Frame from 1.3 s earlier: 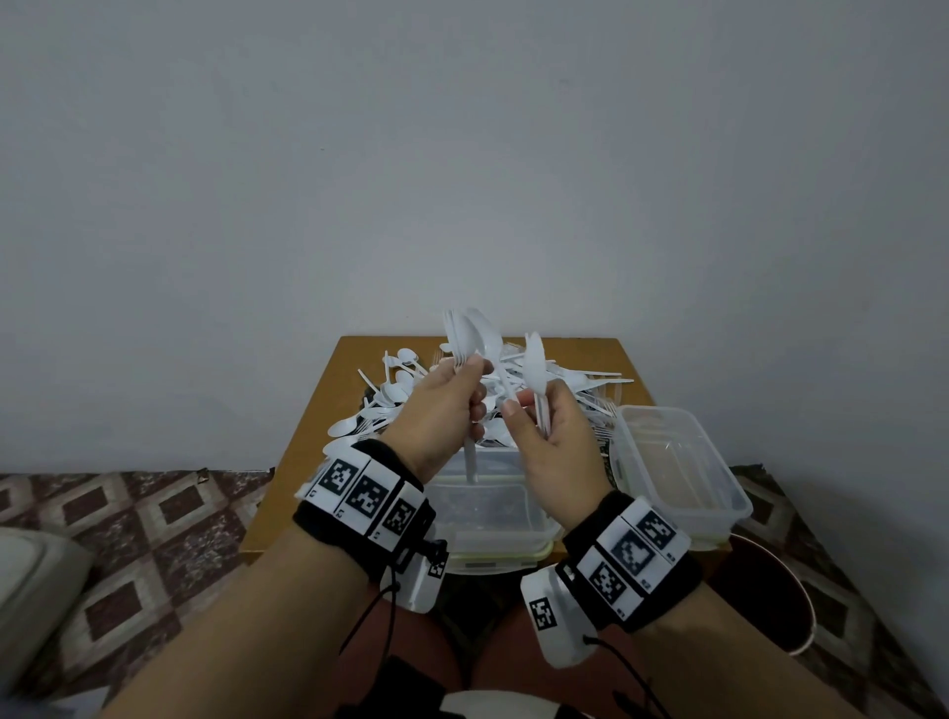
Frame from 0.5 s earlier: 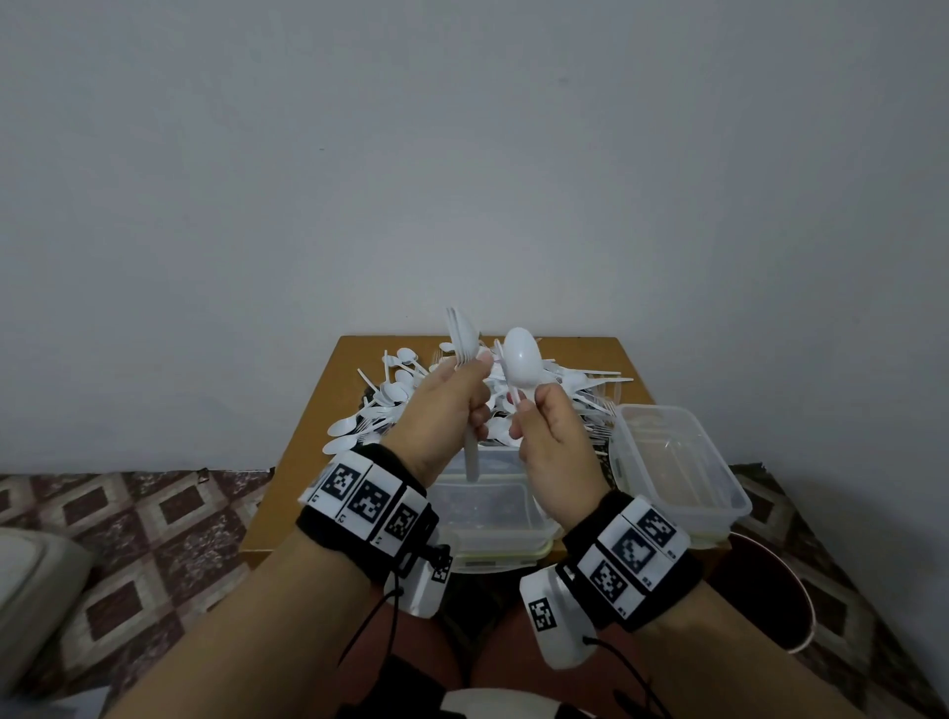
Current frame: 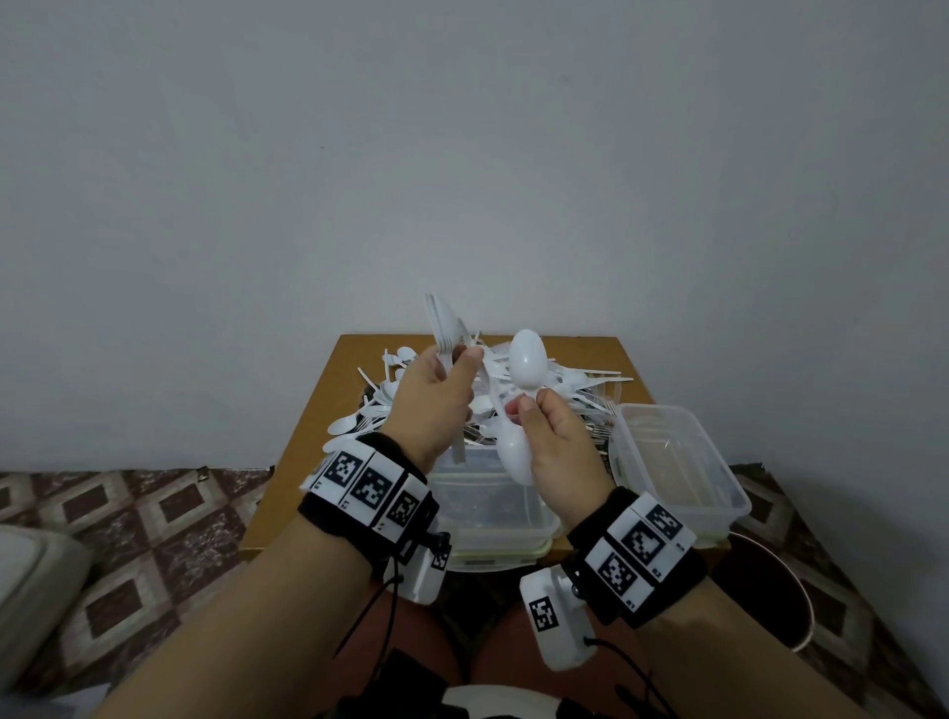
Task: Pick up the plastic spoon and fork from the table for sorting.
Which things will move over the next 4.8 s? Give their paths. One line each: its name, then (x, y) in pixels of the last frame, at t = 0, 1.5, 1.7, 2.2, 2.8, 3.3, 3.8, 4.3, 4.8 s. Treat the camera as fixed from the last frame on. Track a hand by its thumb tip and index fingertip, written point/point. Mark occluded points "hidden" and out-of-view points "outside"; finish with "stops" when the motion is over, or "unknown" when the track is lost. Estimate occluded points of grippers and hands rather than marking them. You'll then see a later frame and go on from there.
stack of white plastic spoons: (449, 356) (507, 402) (507, 414) (481, 384) (467, 397) (463, 519) (455, 529) (470, 524) hidden
few white plastic spoons: (525, 388) (540, 344) (533, 340) hidden hidden hidden hidden hidden hidden
left hand: (476, 346)/(481, 362) (524, 399)/(537, 413) (527, 405)/(533, 426) (488, 375)/(504, 383) (470, 385)/(473, 407) (450, 527)/(413, 444) (447, 522)/(409, 442) (426, 418)/(407, 394) (398, 350)/(396, 356)
right hand: (519, 395)/(503, 414) (533, 343)/(517, 357) (530, 349)/(508, 367) (501, 402)/(497, 376) (496, 427)/(481, 397) (495, 510)/(473, 513) (479, 511)/(475, 522) (550, 368)/(532, 375) (467, 346)/(476, 348)

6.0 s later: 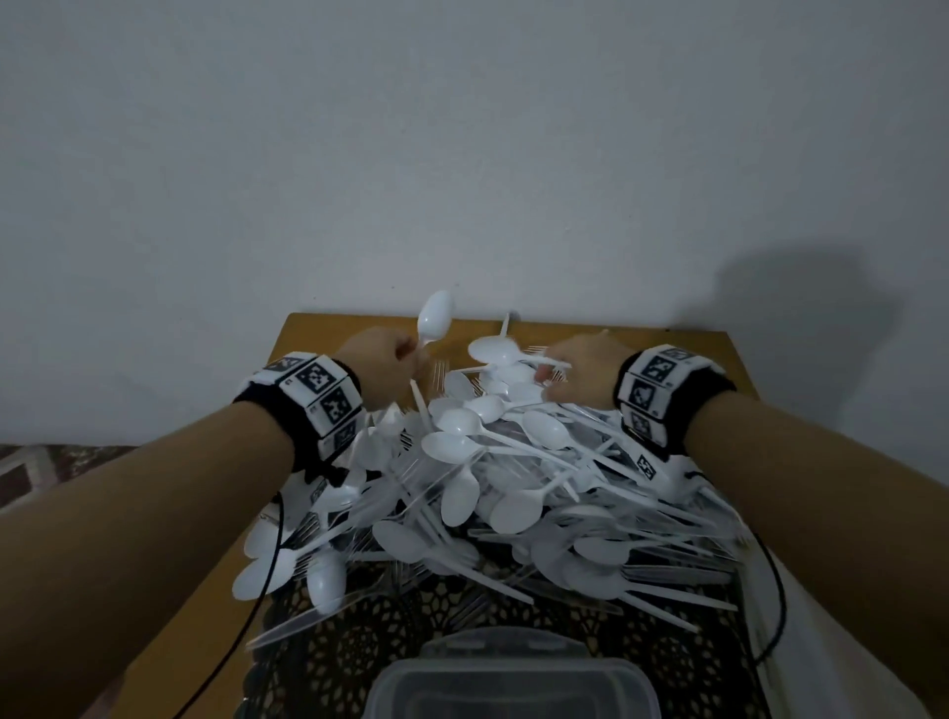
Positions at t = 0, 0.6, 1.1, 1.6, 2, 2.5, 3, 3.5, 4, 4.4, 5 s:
stack of white plastic spoons: (426, 334) (450, 387) (451, 393) (364, 368) (321, 341) (363, 358) (412, 334) (511, 333) hidden hidden hidden
bunch of white plastic spoons: (522, 356) (556, 340) (558, 387) (576, 372) (523, 386) (505, 384) (547, 356) (732, 389) outside hidden hidden
left hand: (427, 349)/(420, 371) (482, 411)/(455, 387) (458, 440)/(432, 425) (406, 396)/(385, 397) (384, 355)/(340, 371) (408, 363)/(377, 381) (441, 331)/(423, 370) (559, 350)/(539, 372) unknown
right hand: (540, 390)/(539, 382) (578, 372)/(593, 376) (565, 449)/(580, 439) (587, 399)/(614, 413) (534, 421)/(556, 429) (510, 424)/(537, 417) (555, 397)/(591, 409) (660, 419)/(702, 532) unknown

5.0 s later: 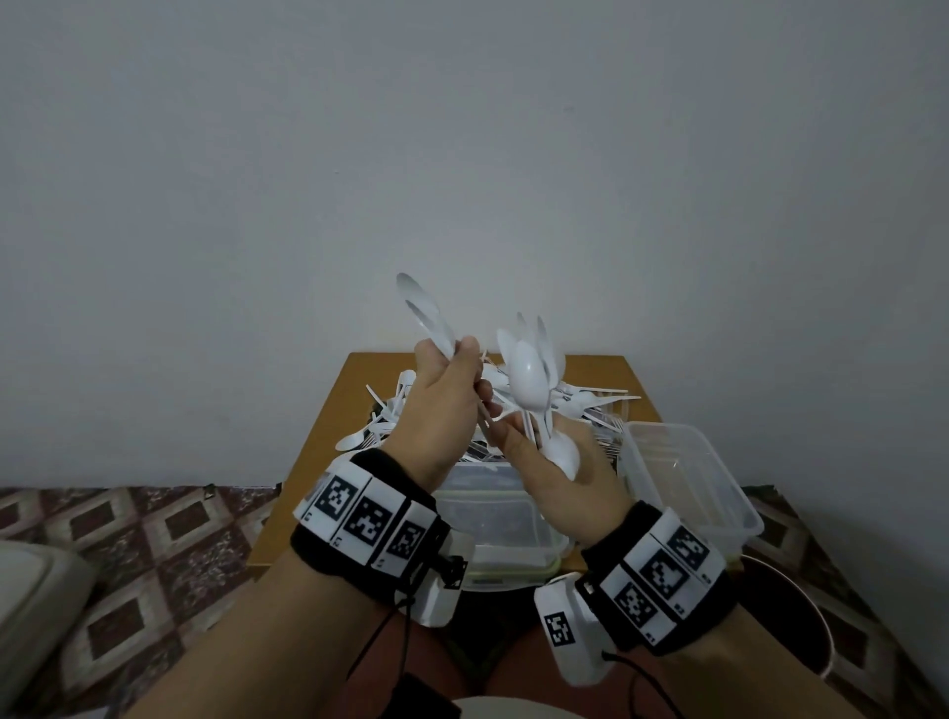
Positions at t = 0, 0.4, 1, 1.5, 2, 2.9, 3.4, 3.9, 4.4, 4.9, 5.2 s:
stack of white plastic spoons: (446, 345) (460, 339) (457, 346) (481, 356) (497, 361) (461, 374) (461, 375) (474, 382) (462, 380) (466, 384) (472, 379)
left hand: (466, 336)/(470, 356) (466, 330)/(477, 361) (464, 350)/(493, 372) (472, 341)/(501, 394) (497, 364)/(528, 394) (467, 366)/(487, 379) (477, 370)/(493, 387) (480, 374)/(500, 396) (465, 368)/(482, 395) (458, 373)/(468, 395) (473, 375)/(499, 400)
right hand: (498, 420)/(492, 443) (499, 412)/(504, 453) (504, 412)/(504, 409) (514, 402)/(514, 382) (513, 400)/(508, 378) (523, 430)/(527, 420) (528, 408)/(514, 462) (515, 410)/(508, 412) (491, 433)/(495, 443) (491, 435)/(488, 439) (497, 421)/(500, 451)

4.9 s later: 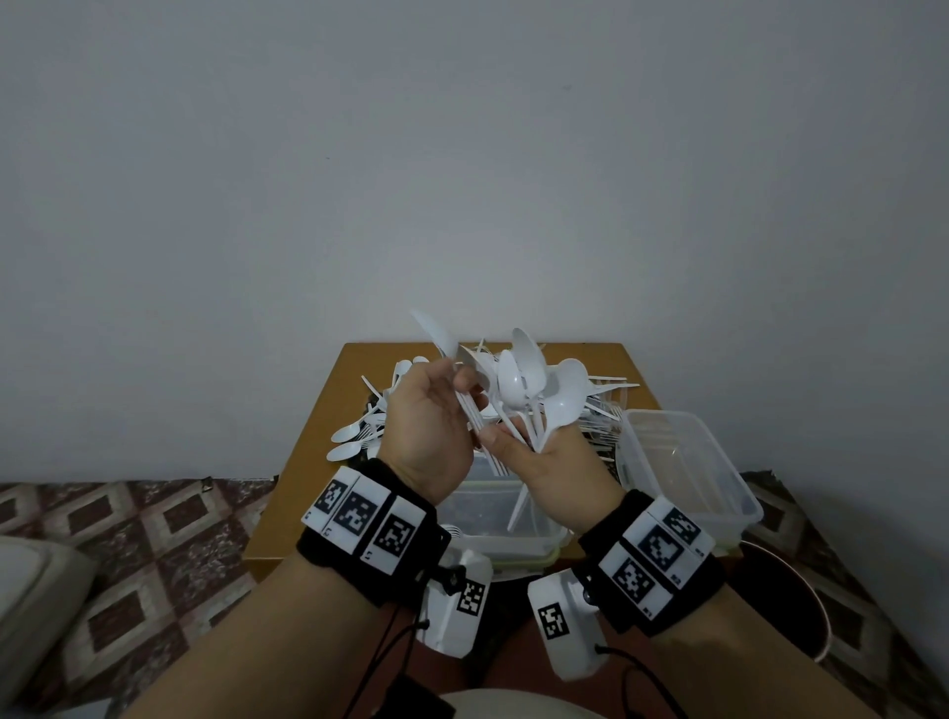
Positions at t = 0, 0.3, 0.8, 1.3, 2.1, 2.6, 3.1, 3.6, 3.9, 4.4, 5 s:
stack of white plastic spoons: (460, 374) (466, 369) (499, 388) (484, 391) (475, 390) (495, 403) (501, 409) (511, 413) (513, 413) (516, 414) (521, 414)
bunch of white plastic spoons: (535, 397) (540, 396) (552, 389) (545, 395) (560, 395) (570, 378) (539, 391) (567, 370) (564, 373) (568, 378) (571, 397)
left hand: (452, 362)/(462, 385) (467, 365)/(494, 390) (503, 387)/(530, 401) (495, 387)/(519, 400) (487, 386)/(504, 401) (508, 401)/(523, 416) (516, 406)/(534, 418) (527, 415)/(543, 425) (528, 415)/(549, 423) (529, 415)/(559, 422) (532, 420)/(547, 421)
right hand: (486, 426)/(483, 430) (492, 411)/(496, 442) (520, 394)/(506, 383) (515, 402)/(497, 387) (528, 403)/(510, 392) (548, 384)/(532, 402) (531, 413)/(513, 402) (553, 387)/(552, 384) (546, 389)/(539, 376) (548, 403)/(533, 411) (535, 408)/(530, 420)

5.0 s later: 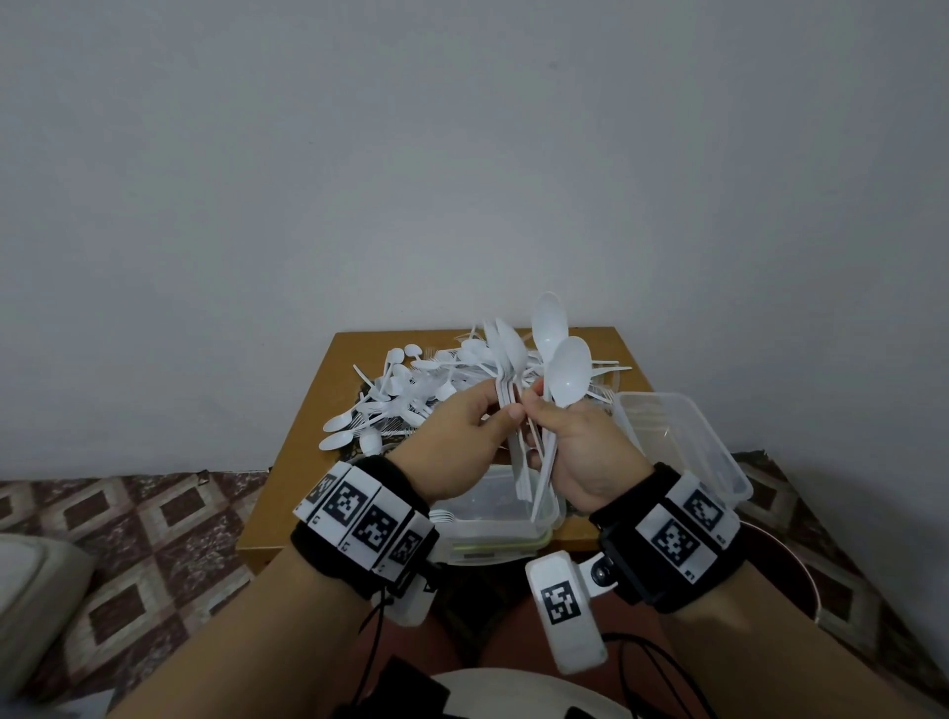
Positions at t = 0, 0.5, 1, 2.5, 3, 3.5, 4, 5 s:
stack of white plastic spoons: (509, 397) (494, 389) (489, 385) (485, 388) (490, 383) (483, 412) (464, 506) (472, 517)
bunch of white plastic spoons: (558, 378) (545, 364) (541, 395) (557, 366) hidden hidden hidden hidden
left hand: (519, 403)/(535, 403) (506, 391)/(525, 391) (501, 392)/(514, 403) (500, 390)/(510, 394) (504, 389)/(514, 394) (485, 436)/(462, 429) (451, 530)/(409, 433) (452, 530)/(409, 433)
right hand: (522, 391)/(517, 403) (533, 380)/(511, 375) (516, 393)/(506, 368) (543, 375)/(525, 361) (518, 384)/(508, 358) (512, 428)/(488, 401) (490, 499)/(470, 496) (507, 434)/(493, 435)

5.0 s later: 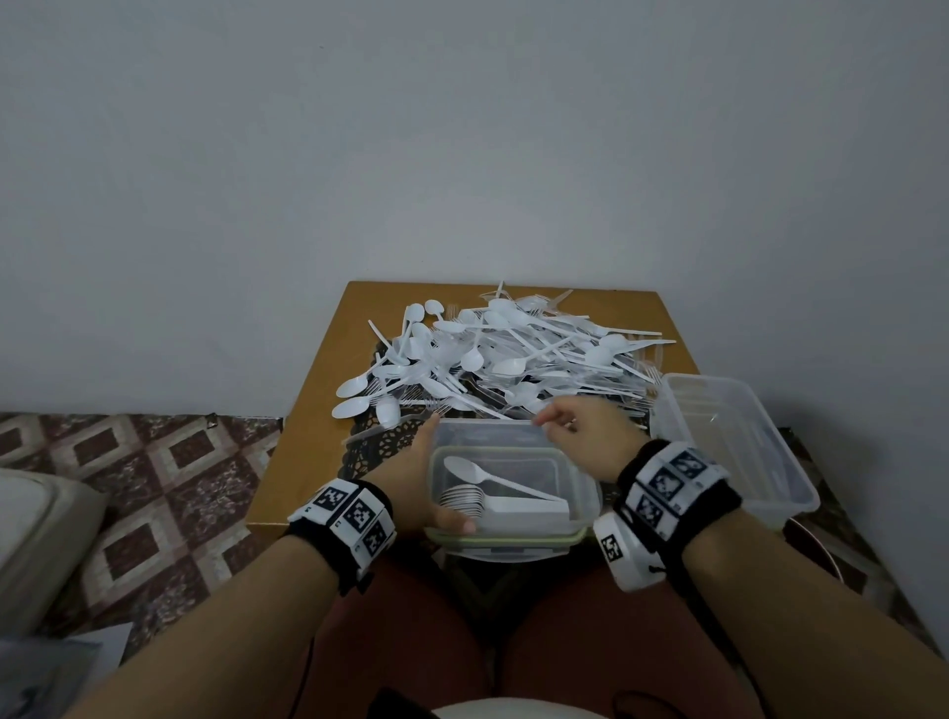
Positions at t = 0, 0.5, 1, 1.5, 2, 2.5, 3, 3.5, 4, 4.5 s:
small bunch of white plastic spoons: hidden hidden hidden (356, 391) (368, 266) (407, 300) (413, 317) (435, 274) (441, 288) (432, 253)
small bunch of white plastic spoons: hidden hidden (595, 410) (586, 293) (602, 321) (589, 257) (513, 286) (534, 273) (528, 275) (524, 308)
left hand: (482, 527)/(433, 409) (474, 482)/(444, 409) (372, 373)/(354, 370) (349, 384)/(338, 384) (372, 252)/(373, 271) (421, 311)/(398, 313) (412, 337)/(393, 336) (433, 283)/(418, 295) (453, 316)/(430, 314) (437, 277)/(424, 278)
right hand: (547, 422)/(531, 421) (598, 425)/(599, 415) (617, 410)/(622, 420) (599, 317)/(603, 320) (612, 351)/(624, 346) (574, 275)/(590, 281) (503, 314)/(530, 310) (530, 286)/(536, 287) (507, 276)/(540, 301) (525, 323)/(548, 316)

